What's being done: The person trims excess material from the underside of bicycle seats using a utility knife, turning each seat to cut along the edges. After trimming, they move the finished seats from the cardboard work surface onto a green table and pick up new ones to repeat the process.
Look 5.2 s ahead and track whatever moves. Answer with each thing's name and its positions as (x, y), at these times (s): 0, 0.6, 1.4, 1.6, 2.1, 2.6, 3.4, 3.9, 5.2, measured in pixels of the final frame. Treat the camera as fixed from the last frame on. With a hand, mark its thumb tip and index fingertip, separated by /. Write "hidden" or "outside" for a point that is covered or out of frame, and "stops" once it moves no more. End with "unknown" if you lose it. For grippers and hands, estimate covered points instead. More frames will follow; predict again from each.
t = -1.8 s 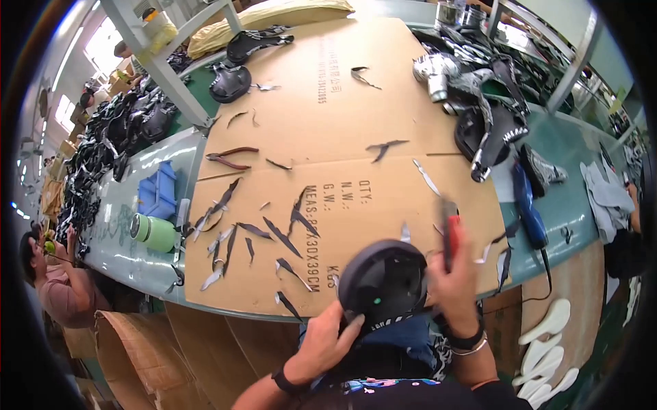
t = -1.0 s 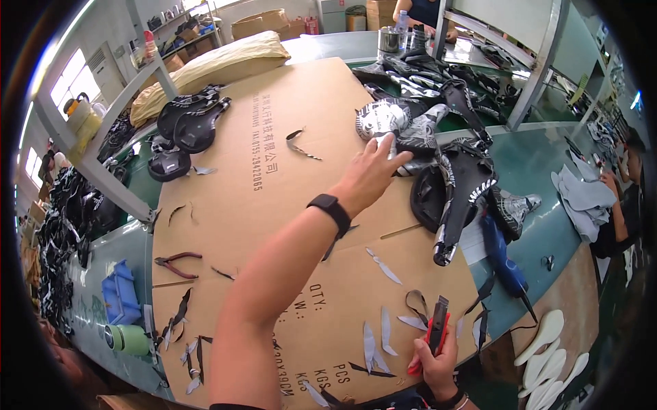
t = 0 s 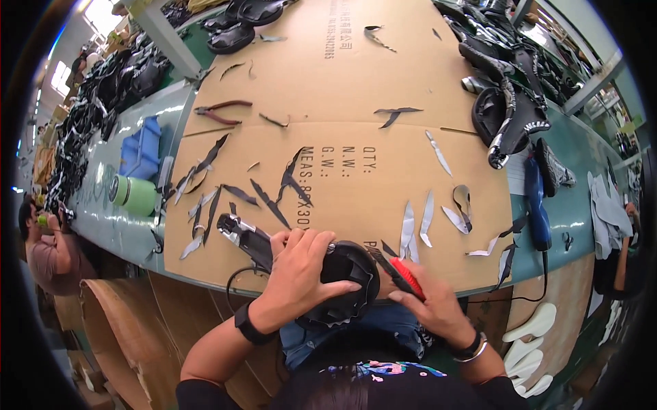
red utility knife: (400, 275) (386, 252) (415, 298) (369, 233) (409, 225) (406, 253) (388, 313) (385, 283) (420, 270)
black bicycle seat with silver pattern: (313, 269) (310, 271) (317, 272) (307, 272) (316, 261) (313, 259) (316, 257) (310, 267) (290, 261)
left hand: (353, 289)/(332, 237) (355, 286)/(337, 245) (360, 285)/(339, 243) (367, 281)/(347, 244) (360, 252)/(332, 216) (355, 232)/(350, 228) (338, 215)/(329, 214) (313, 264)/(313, 249) (272, 260)/(269, 244)
right hand: (391, 295)/(399, 258) (410, 263)/(366, 256) (406, 316)/(418, 280) (369, 255)/(381, 216) (396, 251)/(406, 223) (405, 270)/(407, 230) (377, 333)/(394, 295) (385, 307)/(387, 269) (397, 309)/(392, 256)

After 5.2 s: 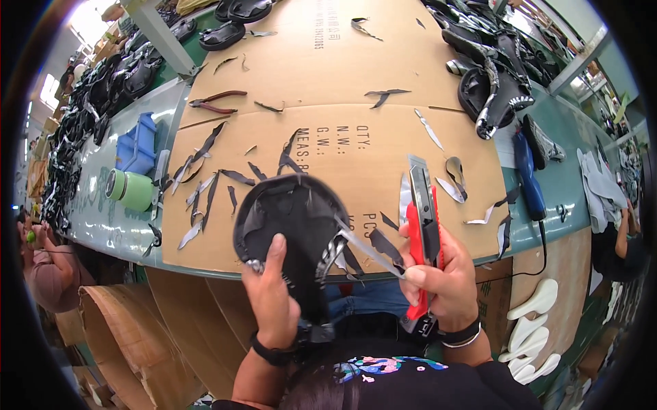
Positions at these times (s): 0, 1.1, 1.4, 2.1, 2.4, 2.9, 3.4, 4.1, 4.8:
red utility knife: (424, 231) (413, 219) (414, 231) (427, 276) (465, 264) (495, 190) (457, 238) (466, 222) (408, 242)
black bicycle seat with silver pattern: (293, 241) (362, 213) (358, 215) (365, 216) (359, 215) (288, 67) (221, 34) stops
black bicycle seat with silver pattern: (503, 99) (503, 99) (503, 99) (503, 99) (503, 99) (503, 99) (503, 99) (379, 194) (321, 236)
black and grey trim strip: (370, 251) (342, 175) (259, 167) (247, 163) stops
left hand: (275, 238)/(271, 224) (341, 169)/(345, 184) (251, 164)/(266, 189) (362, 258)/(351, 224) (352, 234)/(321, 198) (232, 54)/(243, 60) (454, 83)/(434, 84) (293, 211)/(318, 180) (357, 257)/(341, 211)
right hand: (407, 271)/(395, 221) (413, 244)/(395, 195) (415, 253)/(418, 203) (416, 298)/(415, 255) (448, 283)/(460, 243) (467, 198)/(480, 181) (437, 243)/(452, 232) (449, 224)/(459, 208) (408, 259)/(411, 220)

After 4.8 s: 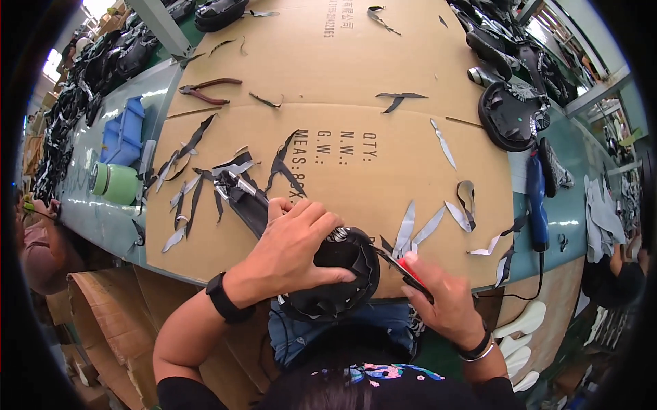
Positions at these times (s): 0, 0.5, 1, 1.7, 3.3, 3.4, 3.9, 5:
red utility knife: (408, 272) (411, 259) (412, 295) (435, 233) (409, 302) (405, 290) (401, 264) (414, 239)
black bicycle seat with silver pattern: (313, 261) (309, 259) (312, 262) (322, 273) (350, 247) (335, 245) (320, 247) (327, 283)
long black trim strip: hidden hidden hidden hidden hidden hidden (338, 228) (361, 281)
left hand: (350, 280)/(338, 228) (352, 280)/(340, 232) (354, 278)/(338, 234) (353, 263)/(315, 232) (303, 252)/(318, 264) (342, 327)/(357, 323) (322, 259)/(319, 238) (316, 306)/(295, 282)
right hand: (405, 287)/(414, 250) (418, 273)/(383, 254) (398, 311)/(416, 272) (415, 253)/(432, 227) (400, 328)/(418, 285) (401, 312)/(415, 270) (399, 290)/(401, 251) (411, 254)/(445, 215)

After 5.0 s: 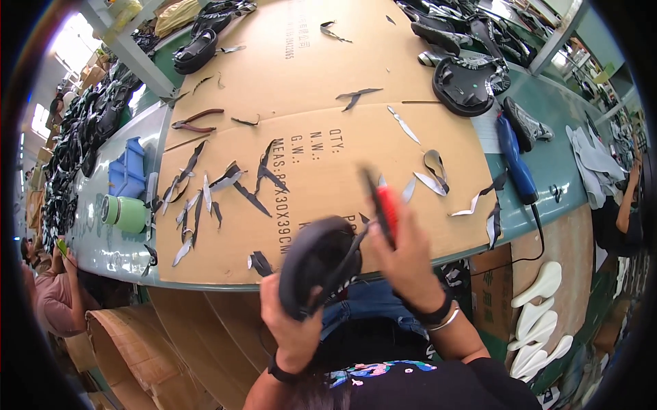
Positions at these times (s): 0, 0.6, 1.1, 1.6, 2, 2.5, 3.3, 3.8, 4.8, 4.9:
red utility knife: (383, 208) (404, 210) (332, 244) (367, 260) (386, 252) (391, 238) (371, 232) (422, 243) (426, 238) (432, 234)
black bicycle seat with silver pattern: (318, 266) (283, 225) (292, 221) (301, 222) (298, 220) (316, 221) (333, 220) (327, 223) (326, 225) (332, 222)
long black trim strip: (347, 258) (406, 164) stops
left hand: (312, 289)/(288, 268) (260, 265)/(244, 257) (294, 265)/(284, 230) (289, 264)/(283, 231) (291, 261)/(283, 249) (306, 265)/(294, 241) (328, 264)/(321, 232) (343, 217)/(333, 217) (211, 189)/(213, 193) (210, 193)/(213, 196)
right hand: (386, 223)/(405, 180) (403, 230)/(397, 190) (348, 265)/(303, 240) (386, 269)/(338, 261) (383, 289)/(370, 238) (385, 275)/(389, 217) (376, 267)/(370, 217) (393, 286)/(427, 221) (406, 275)/(419, 231) (409, 271)/(424, 228)

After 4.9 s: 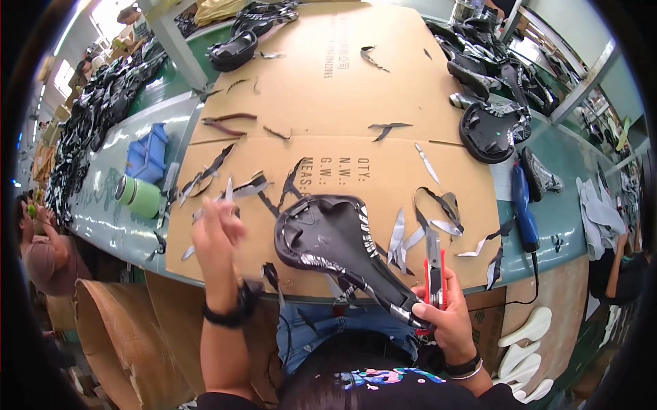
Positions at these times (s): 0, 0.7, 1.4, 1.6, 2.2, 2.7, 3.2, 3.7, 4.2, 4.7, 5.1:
red utility knife: (435, 275) (477, 210) (417, 285) (518, 187) (399, 261) (391, 270) (388, 281) (353, 247) (392, 236) (395, 273) (396, 315)
black bicycle seat with silver pattern: (337, 246) (220, 57) stops
black bicycle seat with green sticker: (491, 131) (491, 131) (491, 131) (491, 131) (347, 240) (306, 267) (303, 266) (295, 276) (311, 271) (320, 272) (322, 266)
thin black trim strip: hidden hidden hidden hidden hidden hidden hidden hidden hidden (354, 269) (273, 225)
left hand: (227, 206)/(228, 209) (269, 85)/(259, 90) (405, 332)/(404, 298) (422, 325)/(424, 315) (314, 244)/(283, 204) (334, 287)/(307, 218) (346, 281)/(329, 236) (346, 288)/(329, 247) (363, 268)/(359, 240) (359, 259)/(360, 253) (263, 222)/(276, 217)
right hand: (410, 306)/(428, 267) (468, 212)/(474, 195) (414, 299)/(413, 276) (501, 192)/(507, 176) (391, 278)/(385, 256) (404, 286)/(392, 256) (390, 302)/(370, 272) (360, 268)/(363, 226) (378, 261)/(387, 228) (400, 294)/(394, 257) (389, 336)/(400, 296)

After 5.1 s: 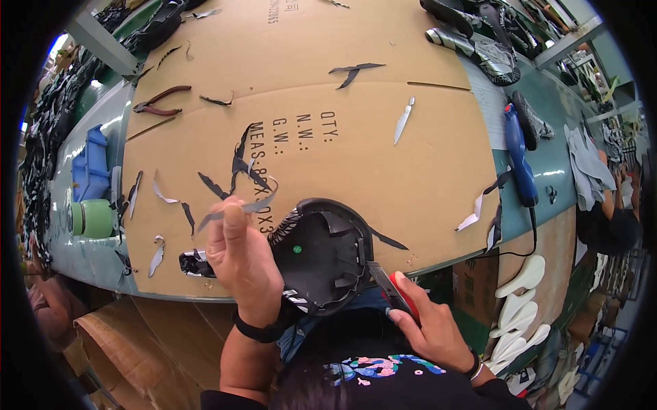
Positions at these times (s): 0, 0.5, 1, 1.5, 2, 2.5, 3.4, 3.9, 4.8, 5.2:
red utility knife: (397, 293) (364, 253) (383, 318) (370, 247) (426, 159) (373, 214) (394, 301) (357, 190) (354, 255) (410, 281)
black bicycle seat with green sticker: (306, 256) (286, 256) (302, 292) (287, 277) (303, 230) (310, 224) (306, 236) (312, 236) (314, 212) (314, 214)
thin black trim strip: (241, 207) (231, 169) stops
left hand: (223, 215)/(238, 203) (279, 245)/(269, 227) (294, 299)/(270, 291) (276, 281)/(254, 262) (348, 303)/(349, 312) (302, 194)/(294, 198) (247, 167)/(278, 192) (341, 225)/(333, 227) (290, 265)/(288, 229) (290, 265)/(290, 228)
right hand: (392, 317)/(400, 271) (369, 281)/(365, 236) (381, 339)/(386, 297) (353, 285)/(356, 238) (405, 188)/(412, 148) (393, 245)/(374, 193) (391, 326)/(381, 286) (340, 204)/(346, 183) (374, 276)/(333, 252) (428, 299)/(396, 279)

